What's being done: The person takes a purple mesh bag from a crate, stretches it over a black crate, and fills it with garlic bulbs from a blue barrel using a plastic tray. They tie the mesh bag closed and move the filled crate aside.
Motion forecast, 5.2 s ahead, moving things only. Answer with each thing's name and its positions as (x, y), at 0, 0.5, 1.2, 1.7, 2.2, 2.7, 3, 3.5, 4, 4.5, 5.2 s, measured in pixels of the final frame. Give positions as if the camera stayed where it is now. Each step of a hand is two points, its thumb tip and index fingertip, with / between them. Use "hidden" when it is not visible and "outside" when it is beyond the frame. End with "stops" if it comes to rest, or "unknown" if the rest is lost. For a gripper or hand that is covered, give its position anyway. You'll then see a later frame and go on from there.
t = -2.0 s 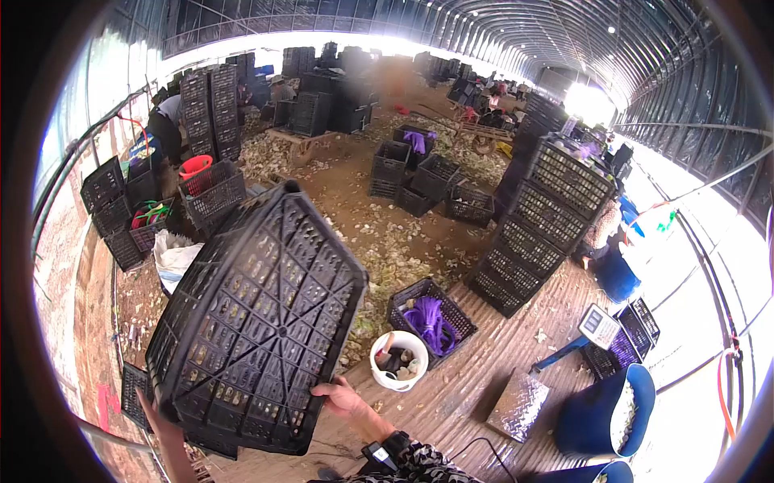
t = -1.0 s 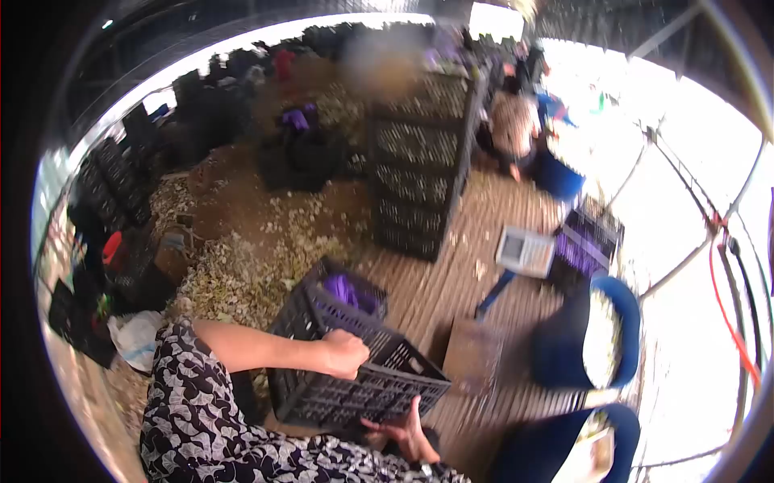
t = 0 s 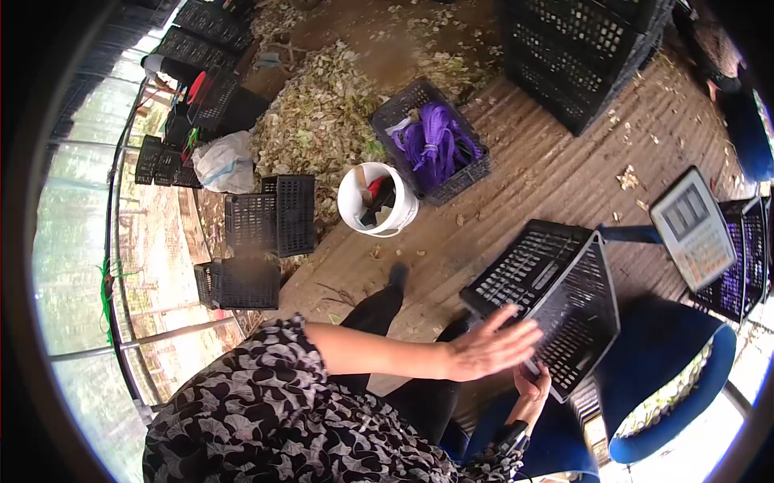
purple mesh bag: hidden hidden (435, 160) (396, 122) (365, 134) (503, 197) (371, 269) (410, 206) (250, 387) (230, 395) outside
left hand: (507, 360)/(529, 345) (364, 269)/(370, 256) (374, 220)/(375, 217) (368, 156)/(372, 166) (386, 115)/(392, 117) (378, 76)/(383, 79) (416, 114)/(441, 157) (395, 6)/(432, 32) (263, 352)/(267, 341) outside outside
right hand: (539, 361)/(535, 352) (531, 325)/(528, 321) (428, 159)/(433, 160) (394, 132)/(395, 136) (244, 92)/(265, 93) unknown

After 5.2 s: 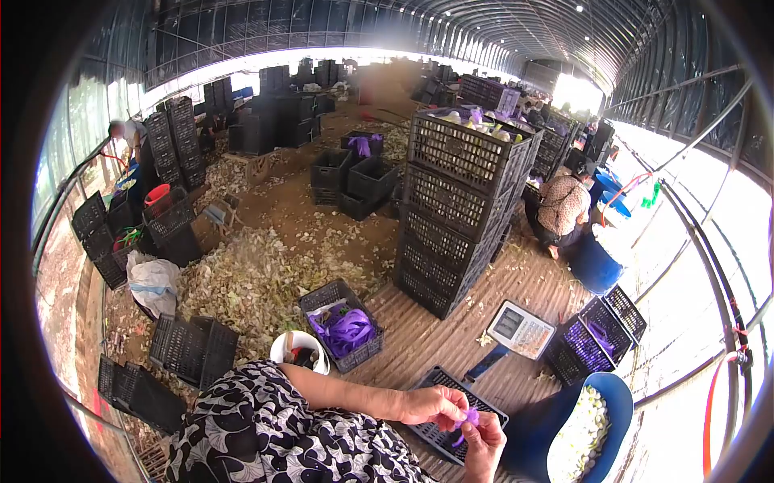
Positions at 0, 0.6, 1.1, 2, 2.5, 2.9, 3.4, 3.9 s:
purple mesh bag: (467, 423) (480, 406) (491, 406) (501, 418) (489, 414) (465, 421) (490, 389) (496, 373)
left hand: (464, 415)/(465, 414) (463, 368)/(458, 370) (446, 320)/(439, 340) (475, 336)/(457, 345) (455, 318)/(444, 328) (496, 337)/(498, 372) (539, 349)/(529, 374) (502, 351)/(519, 348)
right hand: (472, 421)/(474, 416) (528, 425)/(525, 426) (546, 444)/(546, 439) (551, 454)/(549, 449) (558, 456)/(531, 469) (529, 449)/(526, 450) (511, 408)/(529, 399) (530, 402)/(529, 402)

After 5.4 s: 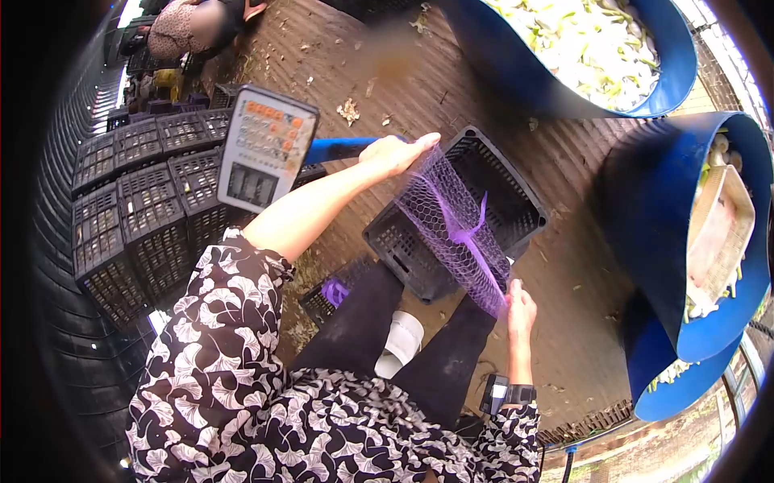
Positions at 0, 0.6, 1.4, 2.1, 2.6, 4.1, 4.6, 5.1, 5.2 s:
purple mesh bag: (457, 232) (508, 178) (510, 175) (489, 188) (491, 193) (505, 192) (510, 194) (508, 199) (503, 200)
left hand: (435, 141)/(398, 161) (484, 104)/(446, 111) (449, 121)/(450, 119) (411, 166)/(412, 170) (409, 199)/(408, 200) (394, 166)/(389, 187) (394, 155)/(386, 177) (404, 161)/(402, 180) (404, 158)/(401, 177)
right hand: (519, 280)/(506, 301) (574, 210)/(558, 237) (558, 250)/(555, 251) (542, 262)/(533, 259) (553, 243)/(547, 243) (609, 214)/(601, 224) (618, 237)/(602, 243) (613, 248)/(596, 249) (606, 253)/(588, 255)

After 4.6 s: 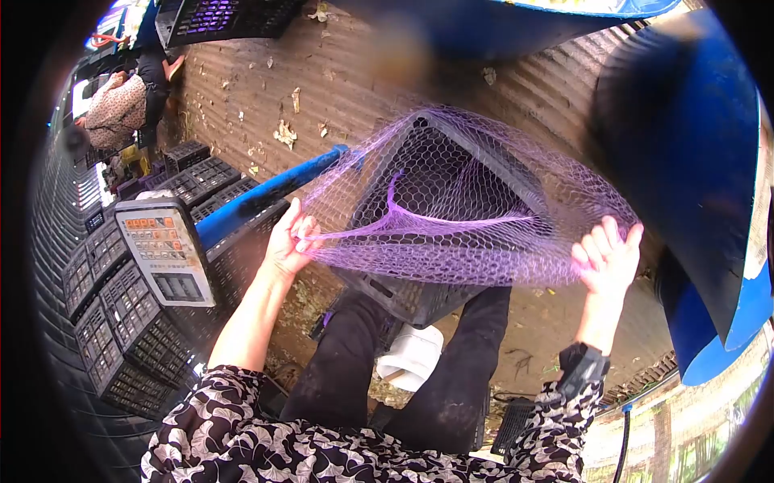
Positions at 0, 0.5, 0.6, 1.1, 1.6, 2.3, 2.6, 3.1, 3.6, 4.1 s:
black plastic crate: (441, 217) (441, 217) (441, 217) (441, 217) (425, 232) (429, 203) (424, 203) (436, 211) (436, 198) (417, 196)
purple mesh bag: (453, 208) (457, 212) (453, 213) (432, 225) (428, 230) (437, 203) (429, 203) (431, 205) (429, 199) (412, 206)
left hand: (295, 198)/(292, 231) (316, 195)/(319, 222) (316, 192)/(318, 218) (330, 225)/(325, 238) (319, 266)/(312, 266) (329, 278)/(335, 268) (330, 282)/(336, 269) (333, 271)/(331, 261) (344, 249)/(352, 245) (322, 170)/(339, 177)
right hand: (640, 218)/(616, 240) (634, 232)/(609, 246) (625, 236)/(599, 251) (517, 292)/(499, 307) (431, 327)/(413, 337) (441, 317)/(436, 314) (437, 324)/(439, 313) (447, 315)/(443, 310) (463, 301)/(467, 291) (507, 194)/(495, 183)

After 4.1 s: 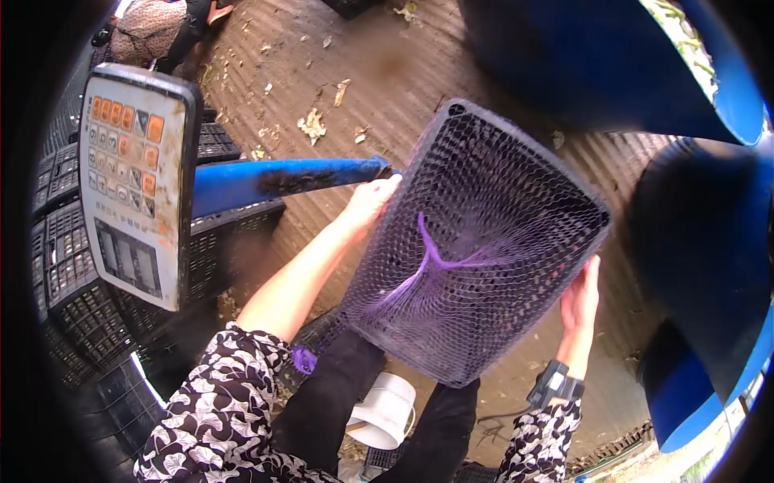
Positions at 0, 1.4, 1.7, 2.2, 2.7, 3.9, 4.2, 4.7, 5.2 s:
black plastic crate: (474, 242) (473, 244) (466, 244) (462, 245) (449, 256) (451, 269) stops
purple mesh bag: (460, 251) (459, 255) (449, 252) (448, 241) (422, 255) (432, 265) stops
left hand: (388, 172)/(402, 190) (450, 97)/(445, 106) (405, 168)/(396, 166) (350, 338)/(355, 315) (532, 475)/(523, 456) unknown
right hand: (592, 261)/(575, 247) (573, 241)/(603, 226) (580, 238)/(615, 230) unknown

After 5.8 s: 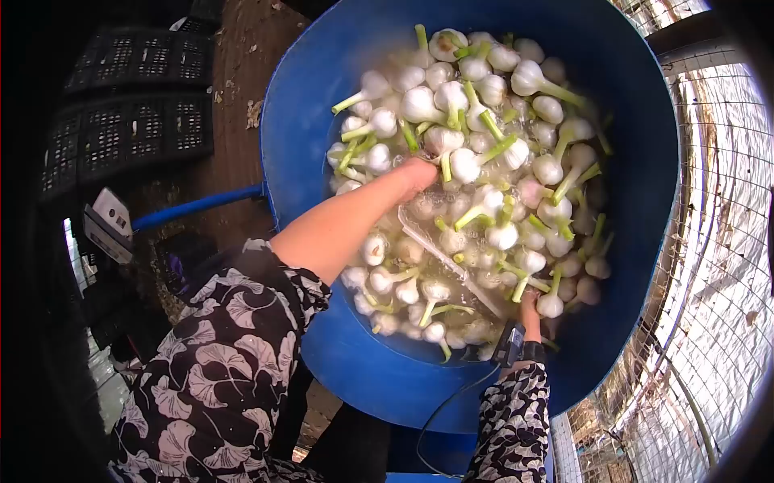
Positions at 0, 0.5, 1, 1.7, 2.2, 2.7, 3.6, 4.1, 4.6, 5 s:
black plastic crate: (275, 266) (275, 266) (275, 266) (275, 266) (275, 266) (275, 266) (281, 268) (283, 262) (225, 278) (225, 278)
purple mesh bag: (267, 257) (267, 257) (267, 257) (267, 257) (267, 257) (267, 257) (273, 271) (270, 265) (205, 283) (205, 283)
beige plastic tray: (466, 248) (460, 243) (418, 271) (418, 263) (217, 334) (240, 329) (180, 346) (172, 339) (172, 346) (366, 300)
batch of garlic bulbs: (496, 199) (492, 215) (438, 258) (379, 274) (202, 338) (227, 306) (252, 267) (262, 261) (232, 267) (232, 267)
left hand: (440, 174)/(437, 172) (415, 177)/(433, 150) (351, 218)/(375, 170) (284, 246)/(294, 187) (178, 347)/(174, 319) (199, 325)/(213, 326) (179, 374)/(190, 366) (176, 379)/(186, 367) (163, 376)/(167, 355) (190, 382)/(182, 299)
right hand: (522, 288)/(520, 290) (535, 288)/(536, 283) (500, 326)/(511, 321) (478, 351)/(489, 340) (255, 359)/(259, 355) (281, 323)/(289, 319) (262, 309)/(272, 300) (262, 308)/(266, 306) (210, 327)/(219, 317) (419, 367)/(428, 357)

